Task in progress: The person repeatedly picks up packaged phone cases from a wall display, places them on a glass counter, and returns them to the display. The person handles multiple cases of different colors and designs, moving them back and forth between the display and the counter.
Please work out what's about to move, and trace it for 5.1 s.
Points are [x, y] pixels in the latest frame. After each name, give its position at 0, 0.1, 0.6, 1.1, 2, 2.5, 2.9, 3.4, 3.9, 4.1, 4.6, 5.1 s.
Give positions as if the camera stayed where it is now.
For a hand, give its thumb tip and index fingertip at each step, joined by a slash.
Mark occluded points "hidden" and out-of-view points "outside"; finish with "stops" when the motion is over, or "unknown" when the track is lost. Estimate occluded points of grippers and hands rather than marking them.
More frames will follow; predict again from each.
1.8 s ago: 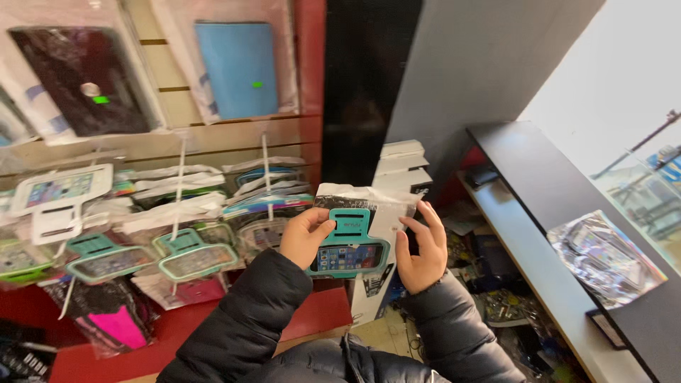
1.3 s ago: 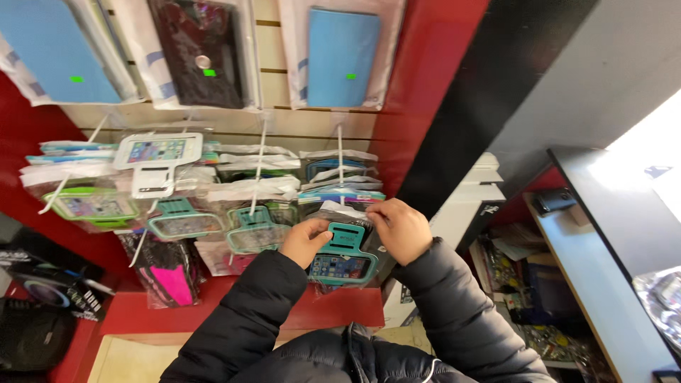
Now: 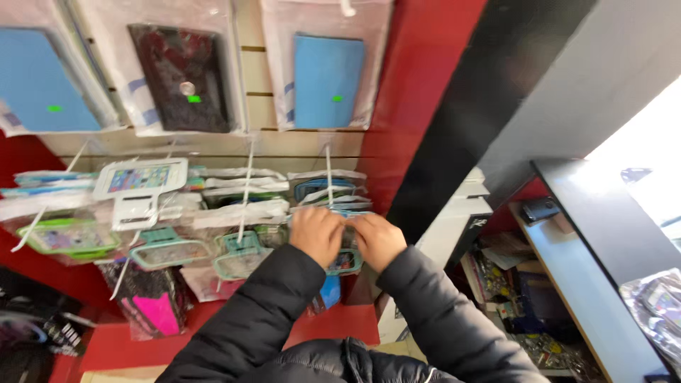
teal phone armband in plastic bag: [343, 253] [337, 253] [306, 250] [306, 250] [306, 250] [306, 250] [306, 250] [306, 250] hidden hidden hidden hidden
black phone armband in plastic bag: [655, 309] [655, 309] [655, 309] [657, 310] [656, 306] [631, 288] [542, 268] [409, 267] [329, 254] [330, 251] [330, 246] [331, 232]
left hand: [342, 226]/[340, 225] [365, 238]/[363, 240] [521, 291]/[498, 295] [650, 332]/[644, 307] [638, 301]/[639, 269] [621, 269]/[616, 264] [539, 243]/[538, 230] [388, 251]/[390, 247] [317, 250]/[311, 234] [319, 237]/[311, 230] [320, 227]/[312, 231] [324, 203]/[312, 211]
right hand: [354, 231]/[347, 224] [369, 232]/[362, 227] [541, 280]/[539, 274] [680, 336]/outside outside [663, 323]/outside [569, 293]/[620, 268] [455, 247]/[461, 236] [340, 245]/[339, 240] [337, 237]/[335, 231] [337, 228]/[339, 224] [339, 207]/[343, 205]

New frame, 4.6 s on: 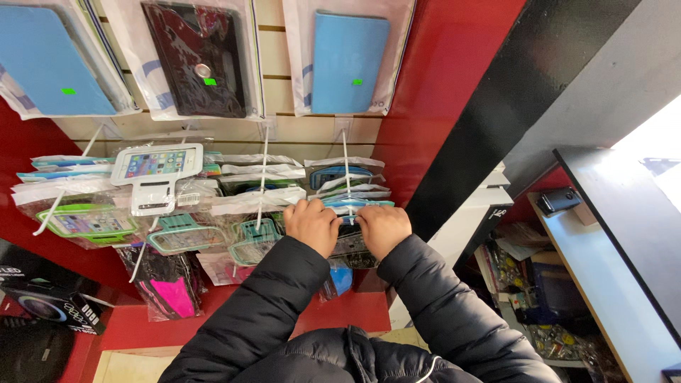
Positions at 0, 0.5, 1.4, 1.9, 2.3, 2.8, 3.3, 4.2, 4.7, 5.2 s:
black phone armband in plastic bag: [350, 236] [350, 221] [345, 224] stops
left hand: [340, 217]/[332, 220] [344, 192]/[332, 200] [240, 211]/[277, 213] [227, 225]/[280, 202] [231, 246]/[284, 215] [216, 292]/[272, 252] [208, 276]/[263, 242] [191, 260]/[250, 233] stops
right hand: [359, 218]/[360, 214] [358, 196]/[362, 194] [405, 219]/[386, 216] [449, 235]/[404, 215] [489, 253]/[421, 217] [483, 272]/[419, 240] [485, 270]/[423, 236] [490, 293]/[429, 249] stops

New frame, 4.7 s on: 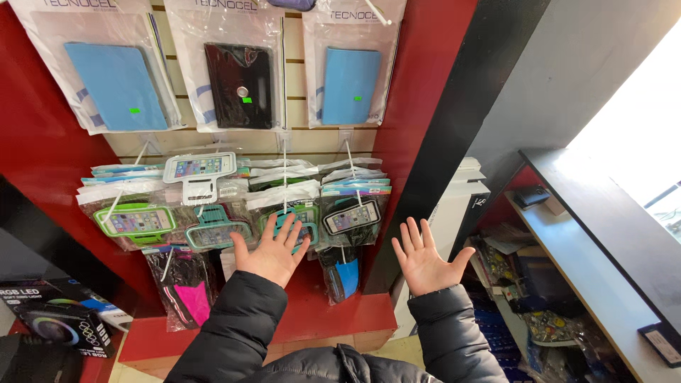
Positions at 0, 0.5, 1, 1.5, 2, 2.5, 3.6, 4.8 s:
left hand: [234, 231]/[275, 215] [234, 230]/[278, 214] [241, 228]/[285, 211] [242, 227]/[286, 211] [294, 226]/[301, 224] [335, 212]/[332, 193] [341, 206]/[341, 207] [340, 218]/[346, 209]
right hand: [474, 246]/[423, 220] [472, 246]/[421, 220] [473, 245]/[421, 220] [466, 242]/[418, 220] [437, 241]/[422, 233] [411, 242]/[408, 238] [402, 246]/[398, 242] [367, 224]/[365, 203]

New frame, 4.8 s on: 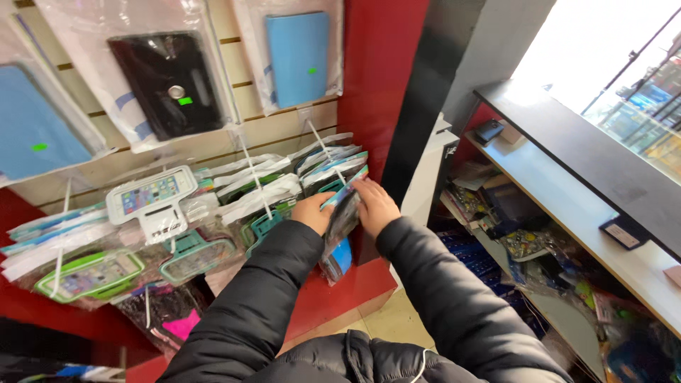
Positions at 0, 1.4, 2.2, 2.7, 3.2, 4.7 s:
black phone armband in plastic bag: [344, 213] [439, 233] [616, 190] [597, 165] [593, 142] [589, 143]
left hand: [331, 205]/[333, 194] [409, 240]/[406, 230] [569, 186]/[566, 179] [559, 160]/[549, 150] [574, 172]/[569, 162] [481, 183]/[483, 182]
right hand: [358, 203]/[350, 183] [465, 218]/[464, 212] [636, 216]/[650, 200] [593, 207]/[586, 192] [581, 185]/[587, 166] [486, 195]/[483, 195]

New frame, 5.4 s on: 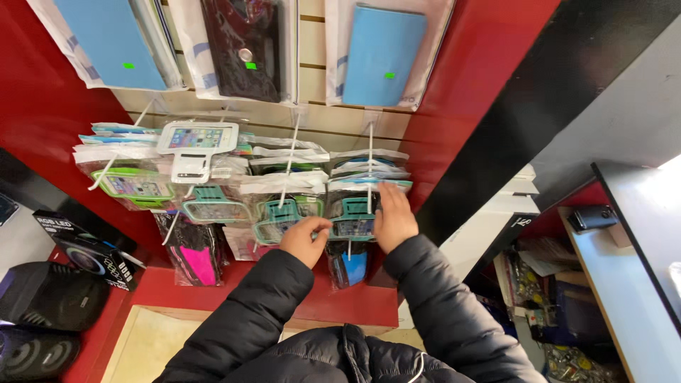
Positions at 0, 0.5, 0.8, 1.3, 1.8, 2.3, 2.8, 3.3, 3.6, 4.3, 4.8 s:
teal phone armband in plastic bag: [352, 217] [356, 219] [356, 232] [412, 269] [564, 311] outside outside outside outside outside outside
left hand: [326, 232]/[330, 227] [326, 225]/[331, 218] [327, 227]/[326, 205] [386, 263]/[386, 227] [516, 295]/[519, 283] outside outside [659, 274]/[672, 257] outside outside [600, 279]/[598, 277]
right hand: [380, 210]/[379, 184] [377, 203]/[378, 201] [377, 222]/[381, 220] [450, 269]/[452, 263] [644, 340]/[652, 340] outside outside outside outside outside [639, 309]/[628, 300]

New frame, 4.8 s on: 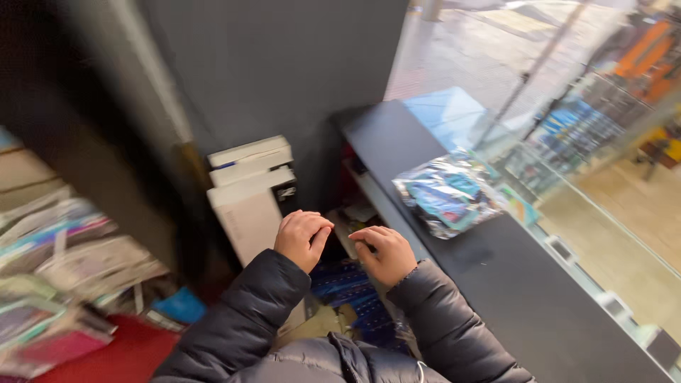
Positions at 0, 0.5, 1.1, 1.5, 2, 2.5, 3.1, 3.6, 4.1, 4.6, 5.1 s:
grey phone armband in plastic bag: [104, 271] [104, 271] [104, 271] [100, 267] [101, 284] [119, 288] [300, 263] [417, 230] [464, 196] [456, 200] [452, 195]
left hand: [331, 228]/[331, 228] [131, 290]/[138, 285] [64, 294]/[63, 277] [59, 284]/[61, 272] [45, 284]/[53, 277] [70, 291]/[63, 272] [274, 257]/[272, 252] [389, 222]/[388, 216] [442, 210]/[449, 175] [457, 225]/[459, 204] [431, 212]/[434, 203]
right hand: [359, 242]/[352, 238] [159, 291]/[149, 285] [82, 271]/[80, 226] [93, 258]/[91, 222] [85, 259]/[90, 250] [130, 264]/[131, 254] [329, 263]/[342, 236] [437, 268]/[435, 264] [478, 227]/[483, 216] [469, 234]/[473, 218] [477, 235]/[477, 224]

